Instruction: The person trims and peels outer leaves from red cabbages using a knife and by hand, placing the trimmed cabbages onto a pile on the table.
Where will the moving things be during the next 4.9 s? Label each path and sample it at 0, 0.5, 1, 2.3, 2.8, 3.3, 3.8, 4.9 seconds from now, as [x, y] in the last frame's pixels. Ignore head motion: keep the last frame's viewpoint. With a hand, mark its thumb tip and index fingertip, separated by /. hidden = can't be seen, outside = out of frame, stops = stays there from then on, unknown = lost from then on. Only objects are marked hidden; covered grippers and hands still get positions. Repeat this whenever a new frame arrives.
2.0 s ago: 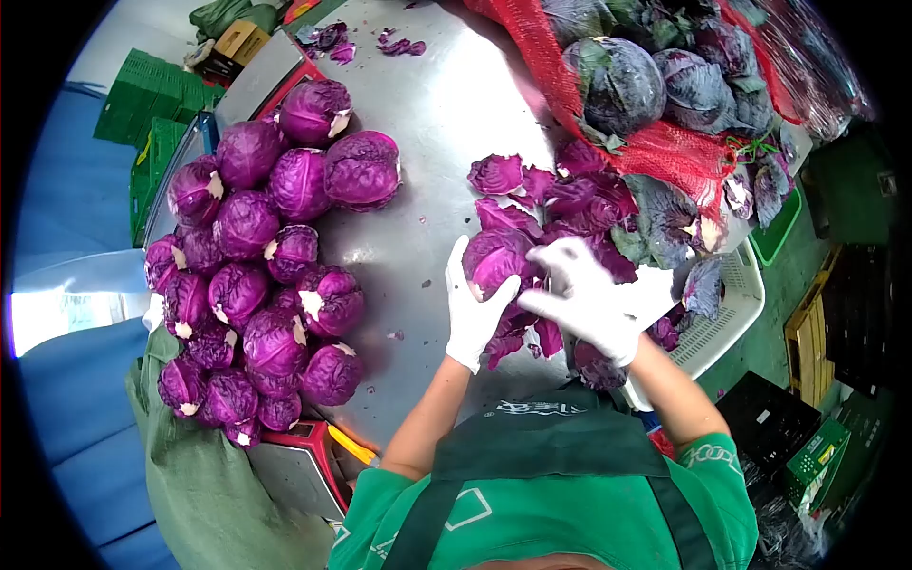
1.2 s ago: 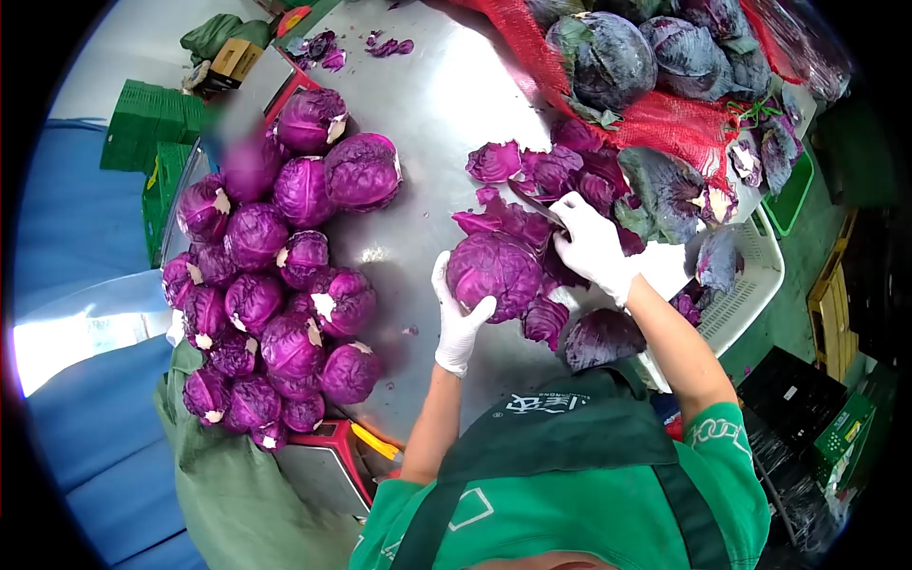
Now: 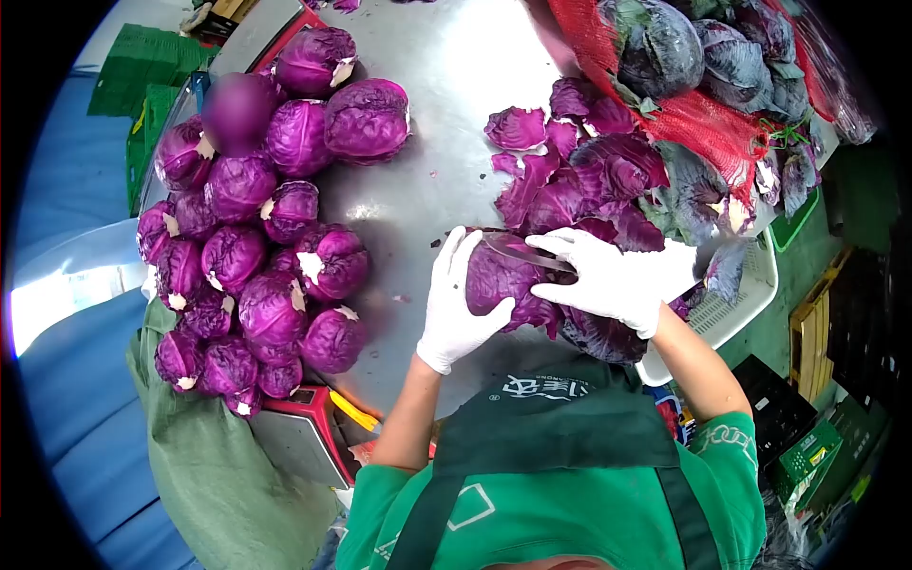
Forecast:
red cabbage: [506, 279] [502, 267] [514, 277] [516, 283] [485, 287] [482, 295] [479, 304] [411, 283]
knife with wooden handle: [539, 258] [524, 285] [536, 245] hidden [507, 273] [504, 280] [501, 287] [575, 222]
left hand: [510, 303]/[476, 237] [524, 295]/[479, 235] [526, 301]/[499, 227] [526, 318]/[510, 237] [496, 321]/[456, 251] [481, 331]/[441, 252] [490, 343]/[447, 269] [393, 291]/[425, 262]
right hand: [537, 287]/[535, 239] [543, 272]/[541, 236] [530, 269]/[529, 232] [556, 204]/[557, 193] [510, 290]/[514, 262] [525, 256]/[530, 208] [493, 318]/[485, 263] [545, 252]/[543, 232]

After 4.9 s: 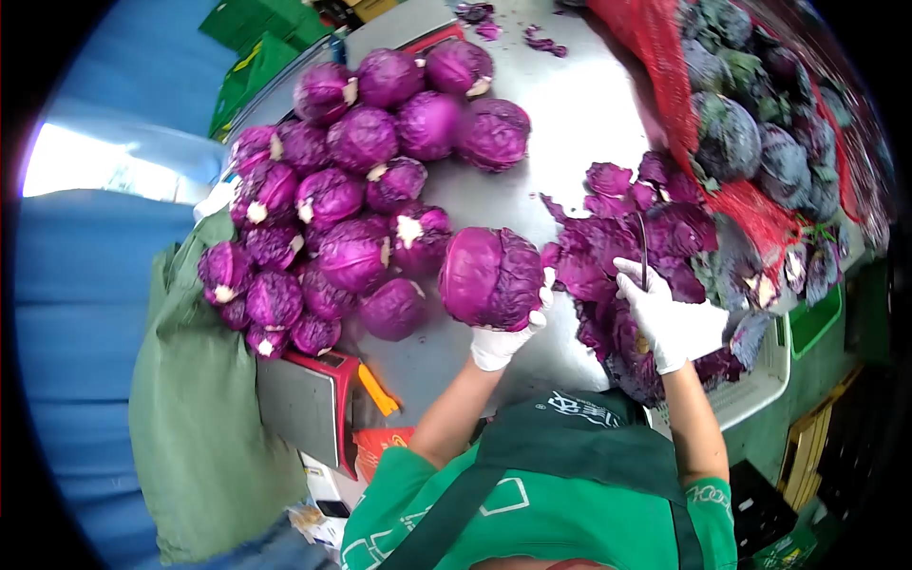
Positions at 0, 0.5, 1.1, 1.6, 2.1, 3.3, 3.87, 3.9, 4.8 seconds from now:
red cabbage: [492, 278] [428, 268] [302, 244] [287, 246] [285, 255] stops
large red cabbage: [724, 138] [724, 138] [724, 138] [724, 138] [724, 138] [743, 234] [710, 264] [707, 267] [681, 320]
knife with wooden handle: [644, 259] [618, 267] hidden hidden [771, 360] [773, 297] [757, 286] [756, 280] [731, 341]
heap of loose cabbage leaves: [627, 256] [645, 255] [682, 270] [730, 373] [737, 364] stops
left hand: [488, 269]/[526, 252] [390, 312]/[391, 262] [292, 250]/[248, 228] [330, 245]/[295, 232] [689, 222]/[683, 185] [765, 162]/[761, 159] [707, 256]/[698, 203] [693, 273]/[686, 211] [673, 361]/[705, 280]
right hand: [616, 278]/[616, 263] [605, 290]/[621, 249] [651, 305]/[669, 265] [757, 381]/[771, 386] [752, 355]/[757, 349] [749, 286]/[766, 270] [749, 280]/[757, 258] [746, 278]/[753, 253] [724, 358]/[737, 337]

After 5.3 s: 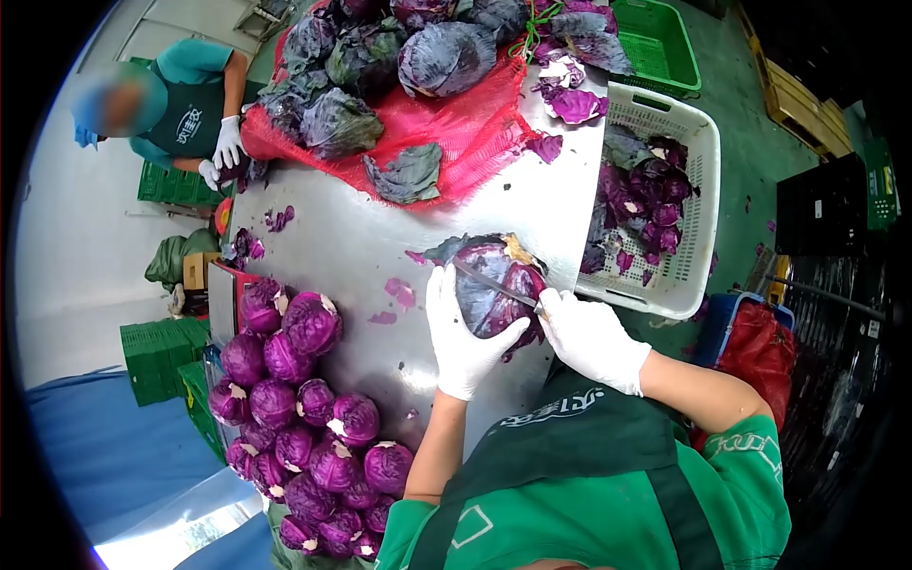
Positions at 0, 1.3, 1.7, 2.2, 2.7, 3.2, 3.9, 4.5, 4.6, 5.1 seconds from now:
large red cabbage: [494, 289] [472, 248] [466, 246] [458, 309] [476, 289] [479, 287] [461, 312] [463, 296] [464, 294] [461, 303]
knife with wooden handle: [510, 292] [515, 217] [497, 224] [480, 231] [603, 153] [490, 264] [504, 236] [461, 258] [465, 262] [484, 281]
cabbage stem end slice: [519, 252] hidden hidden [451, 207] [504, 128] [495, 122] stops
large blue-grey cabbage leaf: hidden hidden hidden [448, 247] [502, 201] [554, 158] stops
left hand: [520, 323]/[451, 265] [463, 231]/[424, 208] [443, 230]/[418, 216] [420, 318]/[403, 286] [469, 282]/[423, 257] [474, 276]/[436, 247] [448, 321]/[402, 297] [450, 303]/[411, 278] [447, 301]/[410, 277] [444, 306]/[408, 285]
right hand: [541, 319]/[548, 309] [518, 218]/[482, 182] [518, 232]/[504, 225] [502, 256]/[478, 217] [592, 168]/[584, 154] [509, 275]/[494, 236] [497, 233]/[487, 209] [474, 263]/[466, 243] [474, 222]/[476, 213] [498, 292]/[490, 264]

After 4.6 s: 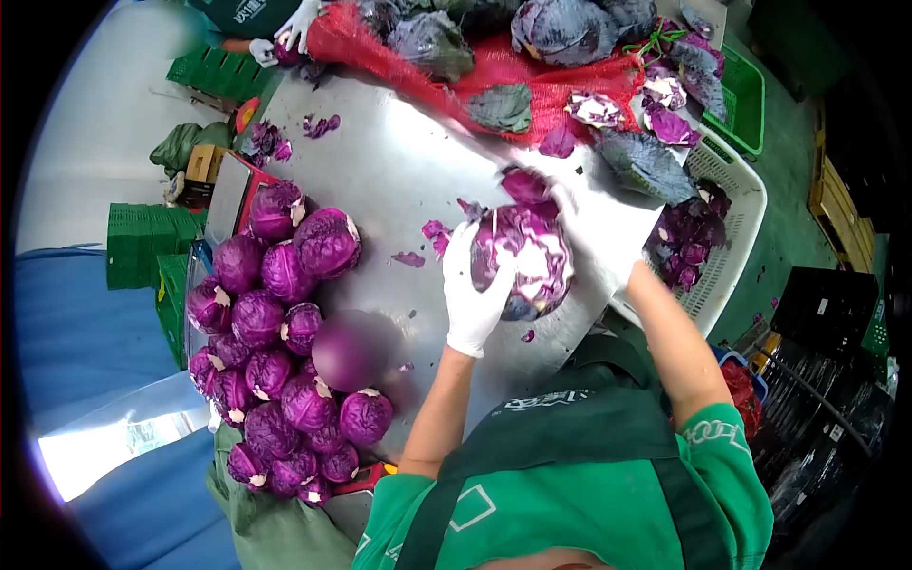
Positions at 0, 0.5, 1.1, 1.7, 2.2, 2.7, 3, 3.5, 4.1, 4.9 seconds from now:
large red cabbage: [522, 262] [512, 272] [524, 278] [497, 295] [505, 288] [512, 299] [499, 307] [495, 294] [489, 305] [473, 310]
knife with wooden handle: [537, 231] [559, 258] [549, 262] [538, 266] [523, 235] [509, 207] [500, 192] [533, 271] hidden hidden
heap of purple cabbage leaves: [527, 187] [526, 191] [530, 193] [456, 223] [456, 223] [492, 229] [494, 215] stops
left hand: [508, 264]/[477, 227] [501, 268]/[469, 234] [520, 286]/[475, 250] [471, 263]/[469, 251] [483, 249]/[482, 238] [492, 271]/[484, 258] [482, 288]/[459, 260] [506, 288]/[452, 257] [482, 306]/[436, 273] [504, 317]/[436, 294]
right hand: [557, 196]/[555, 186] [570, 272]/[571, 243] [560, 185]/[553, 170] [544, 276]/[539, 237] [547, 265]/[542, 234] [556, 201]/[557, 181] [516, 219]/[510, 189] [534, 288]/[538, 251] [535, 200]/[545, 194] [464, 264]/[472, 247]

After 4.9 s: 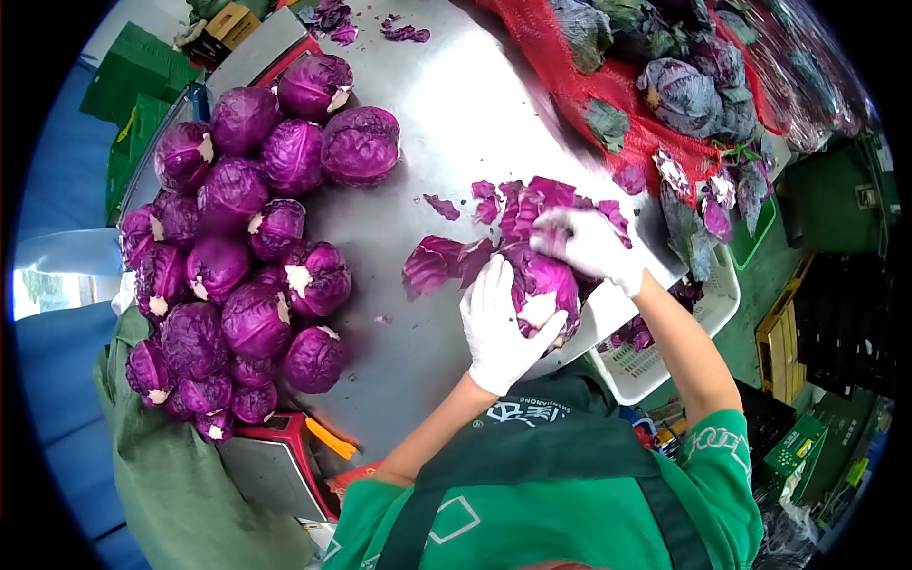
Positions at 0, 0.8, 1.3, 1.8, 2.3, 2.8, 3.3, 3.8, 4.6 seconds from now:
large red cabbage: [533, 292] [539, 300] [501, 276] [558, 271] [556, 269] [553, 261] [560, 268] [544, 285] [547, 278]
knife with wooden handle: hidden [521, 210] [538, 226] [555, 243] [574, 262] [574, 231] [584, 198] [576, 224] [562, 270]
left hand: [555, 311]/[506, 260] [560, 324]/[538, 252] [460, 261]/[454, 250] [555, 275]/[538, 219] [553, 261]/[539, 219] [570, 257]/[537, 212] [566, 265]/[538, 223] [538, 313]/[516, 257] [559, 317]/[545, 244]
right hand: [534, 243]/[539, 229] [520, 249]/[533, 209] [561, 257]/[568, 242] [611, 254]/[619, 223] [579, 286]/[603, 247] [584, 254]/[583, 225] [573, 214]/[589, 190] [547, 179]/[562, 154] [569, 286]/[584, 250]

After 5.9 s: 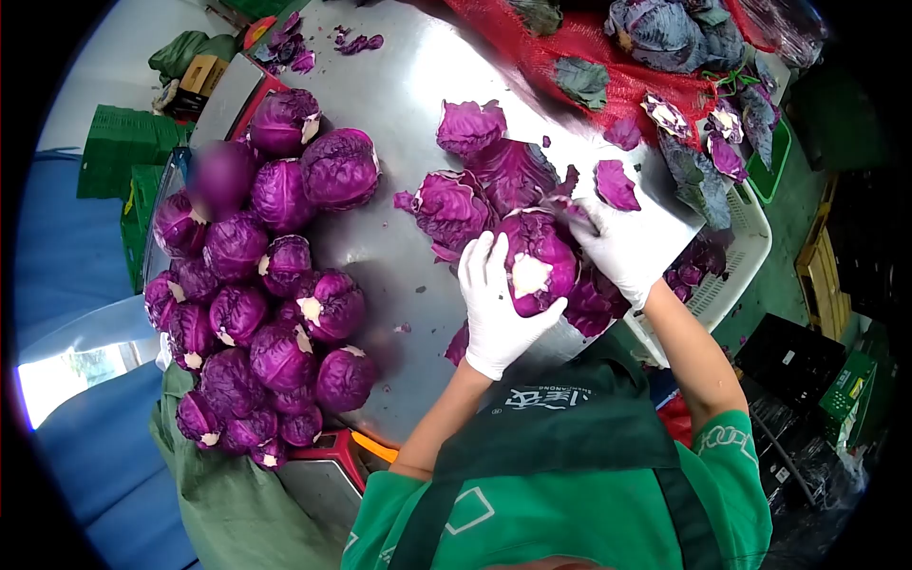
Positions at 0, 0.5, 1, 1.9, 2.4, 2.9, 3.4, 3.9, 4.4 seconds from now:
large red cabbage: [533, 262] [524, 285] [527, 293] [503, 291] [445, 255] [495, 254] [557, 278] [564, 302] [551, 290]
knife with wooden handle: [574, 215] [567, 160] [486, 229] [548, 257] [585, 251] [744, 221] [680, 310] [680, 310] hidden
heap of purple cabbage leaves: [487, 190] [487, 190] [487, 190] [487, 190] [534, 255] [679, 232] [740, 282] stops
large blue-grey cabbage leaf: [695, 181] [695, 181] [695, 181] [695, 181] [695, 181] [729, 155] hidden hidden hidden
left hand: [555, 300]/[503, 236] [553, 322]/[492, 272] [568, 333]/[528, 290] [528, 339]/[461, 280] [411, 250]/[409, 215] [532, 309]/[475, 226] [584, 336]/[520, 249] [592, 360]/[575, 285] [566, 338]/[568, 297]
right hand: [568, 229]/[569, 210] [565, 180]/[584, 167] [523, 248]/[533, 224] [529, 289]/[534, 252] [569, 281]/[552, 254] [734, 250]/[721, 230] [603, 276]/[593, 266] [627, 280]/[618, 285] [638, 275]/[636, 243]

